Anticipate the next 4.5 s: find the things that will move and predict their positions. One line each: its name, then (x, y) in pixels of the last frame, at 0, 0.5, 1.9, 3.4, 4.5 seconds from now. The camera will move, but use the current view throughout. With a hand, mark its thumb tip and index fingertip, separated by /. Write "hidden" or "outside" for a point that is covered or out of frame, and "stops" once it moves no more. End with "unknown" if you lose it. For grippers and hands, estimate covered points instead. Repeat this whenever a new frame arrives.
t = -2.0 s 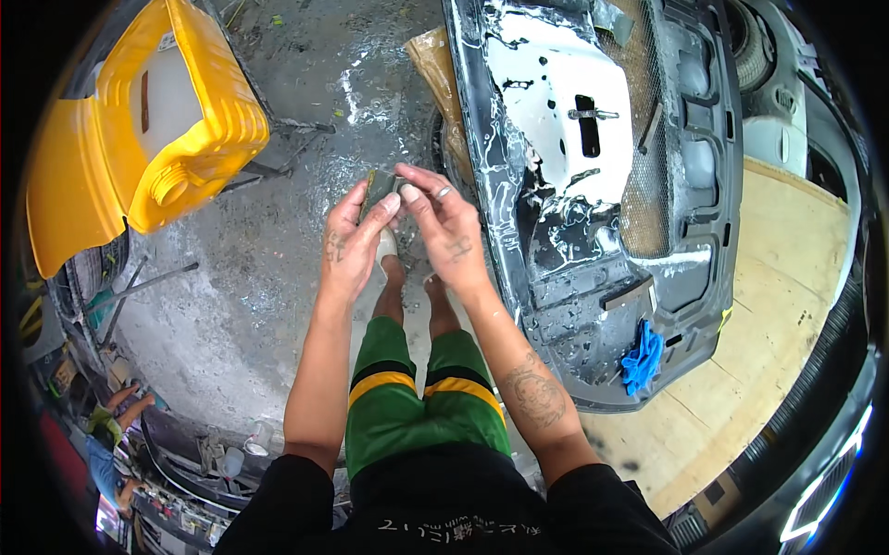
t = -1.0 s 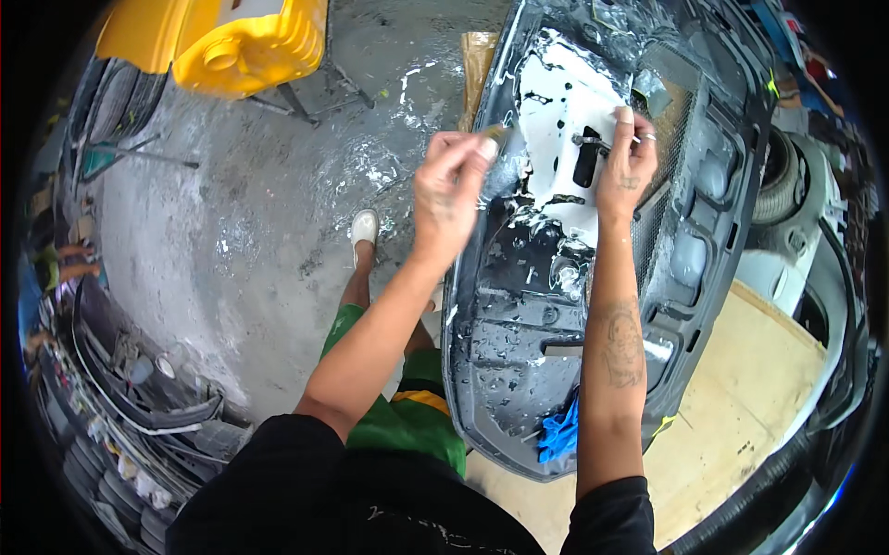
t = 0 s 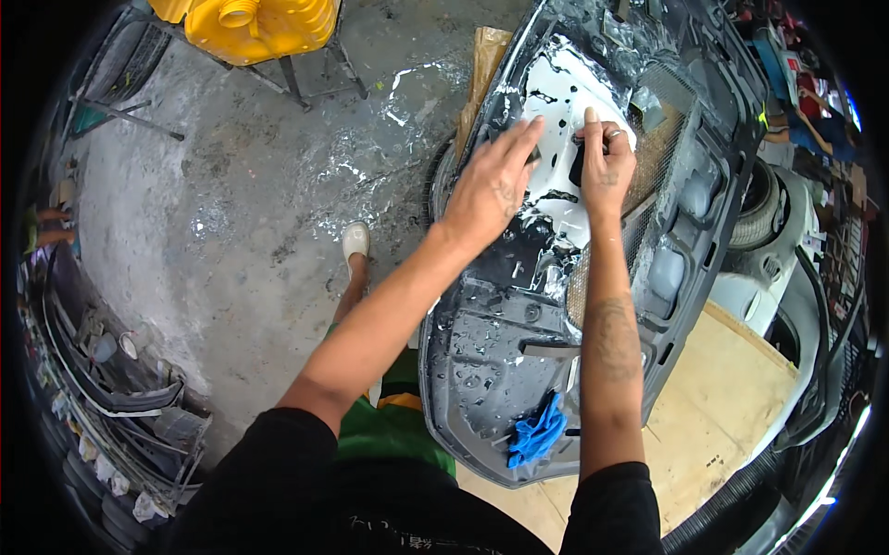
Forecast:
small folded dark gray sandpaper: (532, 158) hidden hidden hidden (546, 36)
left hand: (529, 160)/(538, 120) (528, 201)/(526, 150) (522, 105)/(526, 69) (551, 87)/(550, 66) (541, 30)/(546, 30)
right hand: (589, 113)/(584, 130) (583, 118)/(591, 146) (577, 118)/(581, 142) (577, 135)/(587, 158) (568, 129)/(574, 148)

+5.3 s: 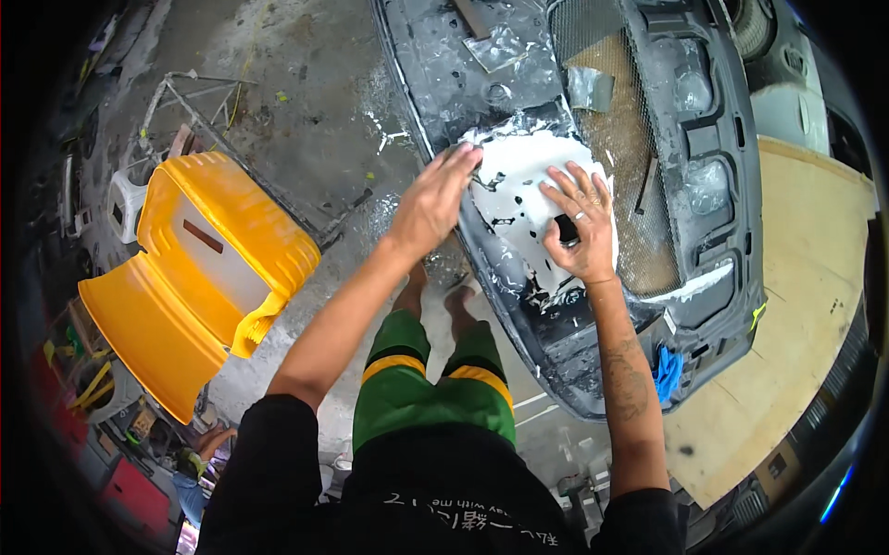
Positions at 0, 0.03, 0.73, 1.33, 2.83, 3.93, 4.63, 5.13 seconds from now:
left hand: (465, 185)/(478, 156) (462, 181)/(475, 152) (481, 263)/(491, 243) (422, 292)/(428, 272) (521, 320)/(557, 321) (570, 276)/(604, 271) (575, 259)/(607, 256) (582, 251)/(615, 242)
right hand: (555, 221)/(541, 185) (556, 221)/(541, 184) (542, 216)/(539, 183) (519, 298)/(573, 278) (609, 292)/(624, 276) (607, 291)/(620, 276) (606, 289)/(618, 273) (598, 292)/(614, 277)

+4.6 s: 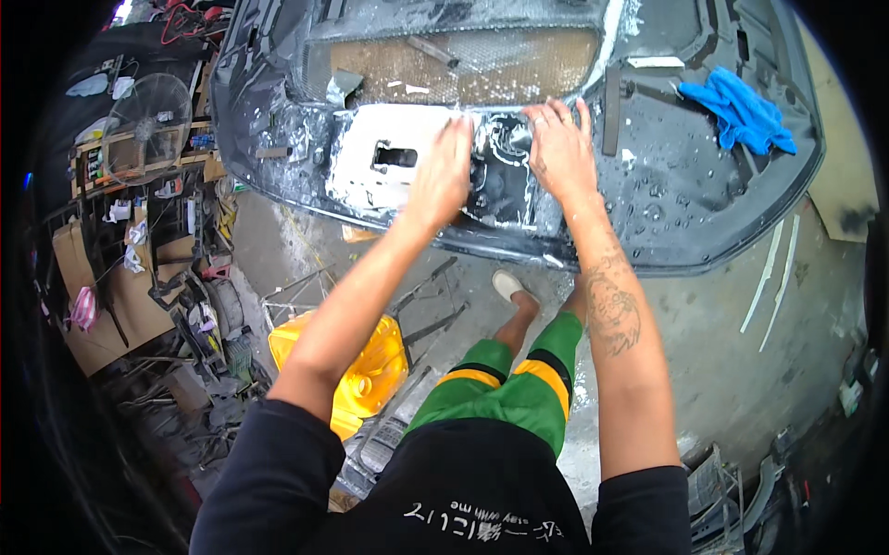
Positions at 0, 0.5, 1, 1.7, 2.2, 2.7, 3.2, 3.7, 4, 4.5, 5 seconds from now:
small folded dark gray sandpaper: hidden hidden (406, 129) (415, 126) (463, 136) (437, 141) (407, 148) (375, 157) (349, 218) (322, 297) (309, 349)
left hand: (455, 149)/(465, 116) (451, 139)/(455, 101) (430, 139)/(418, 111) (443, 146)/(438, 115) (471, 166)/(469, 131) (492, 189)/(489, 156) (481, 162)/(477, 129) (367, 180)/(370, 162) (332, 309)/(339, 291) (279, 308)/(287, 293) (295, 352)/(308, 339)
right hand: (539, 125)/(529, 104) (537, 136)/(530, 110) (530, 140)/(526, 113) (529, 149)/(532, 119) (526, 143)/(527, 117) (526, 134)/(528, 113) (528, 133)/(526, 111) (526, 129)/(526, 106) (485, 129)/(497, 93) (421, 181)/(429, 141) (426, 146)/(412, 112)

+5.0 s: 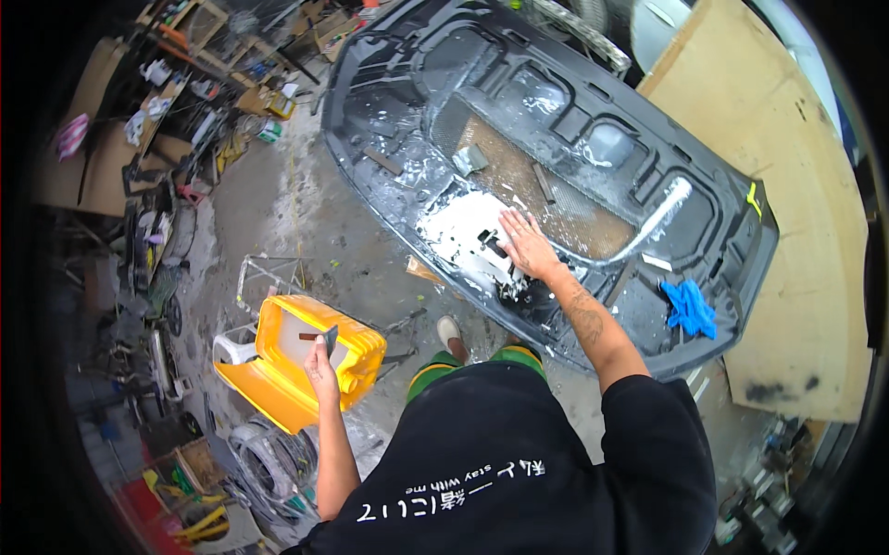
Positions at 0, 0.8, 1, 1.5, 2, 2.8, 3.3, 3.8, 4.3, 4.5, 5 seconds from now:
small folded dark gray sandpaper: (329, 339) (325, 381) (316, 365) (353, 344) (311, 327) hidden hidden hidden hidden hidden (450, 178)
left hand: (318, 336)/(328, 330) (312, 384)/(319, 380) (302, 364)/(310, 357) (346, 334)/(347, 329) (302, 317)/(308, 312) (488, 186)/(487, 177) (509, 231)/(514, 224) (512, 237)/(518, 231) (479, 201)/(482, 192) (477, 219)/(483, 202) (454, 184)/(457, 165)
right hand: (500, 241)/(501, 212) (495, 197)/(489, 187) (510, 201)/(508, 190) (551, 232)/(555, 227) (499, 210)/(499, 197) (542, 233)/(540, 237) (549, 232)/(538, 242) (543, 235)/(537, 240) (547, 235)/(537, 244) (551, 237)/(540, 246) (558, 240)/(546, 252)

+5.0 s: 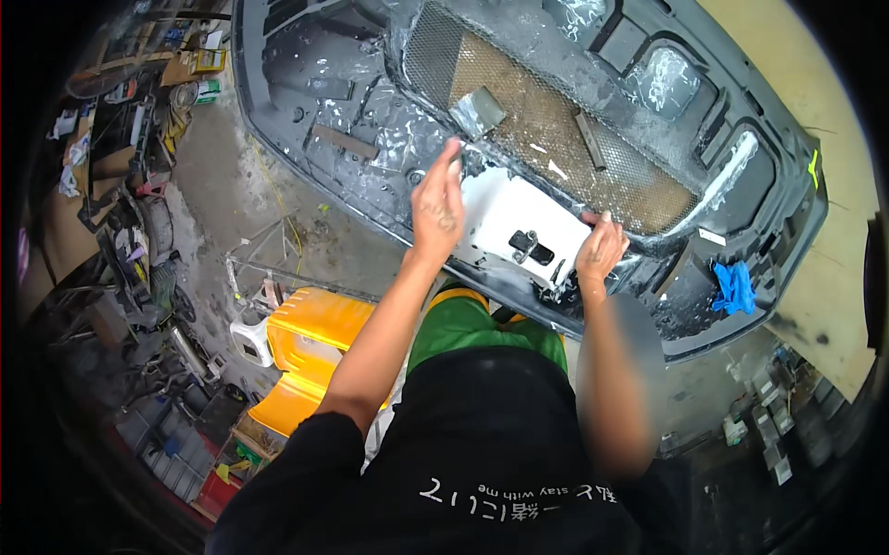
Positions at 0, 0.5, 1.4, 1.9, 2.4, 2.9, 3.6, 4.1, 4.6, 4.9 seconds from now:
small folded dark gray sandpaper: (457, 155) (470, 152) (490, 147) hidden hidden hidden hidden (462, 155) (492, 186) (496, 180)
left hand: (466, 165)/(464, 134) (500, 183)/(503, 151) (494, 166)/(490, 137) (500, 202)/(505, 183) (502, 191)/(504, 176) (497, 190)/(501, 170) (511, 183)/(518, 162) (470, 165)/(476, 147) (499, 203)/(501, 177) (494, 181)/(496, 158)
right hand: (605, 212)/(587, 217) (604, 214)/(587, 218) (600, 205)/(587, 211) (568, 192)/(563, 196) (555, 184)/(561, 201) (558, 180)/(562, 198) (565, 184)/(570, 205) stops

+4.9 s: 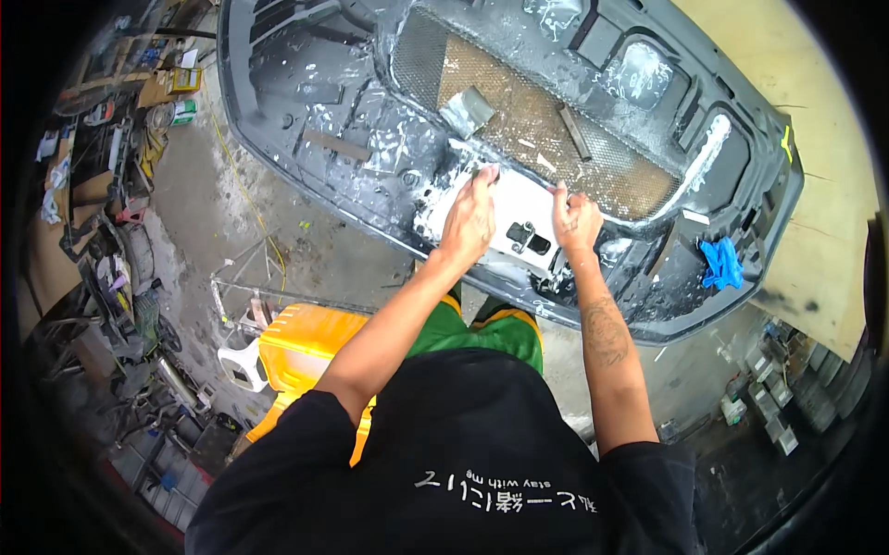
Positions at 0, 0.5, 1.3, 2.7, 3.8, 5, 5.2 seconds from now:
left hand: (485, 177)/(486, 154) (487, 193)/(490, 169) (457, 203)/(464, 176) (470, 197)/(480, 173) (453, 195)/(462, 173) (475, 187)/(485, 163) (466, 193)/(474, 167)

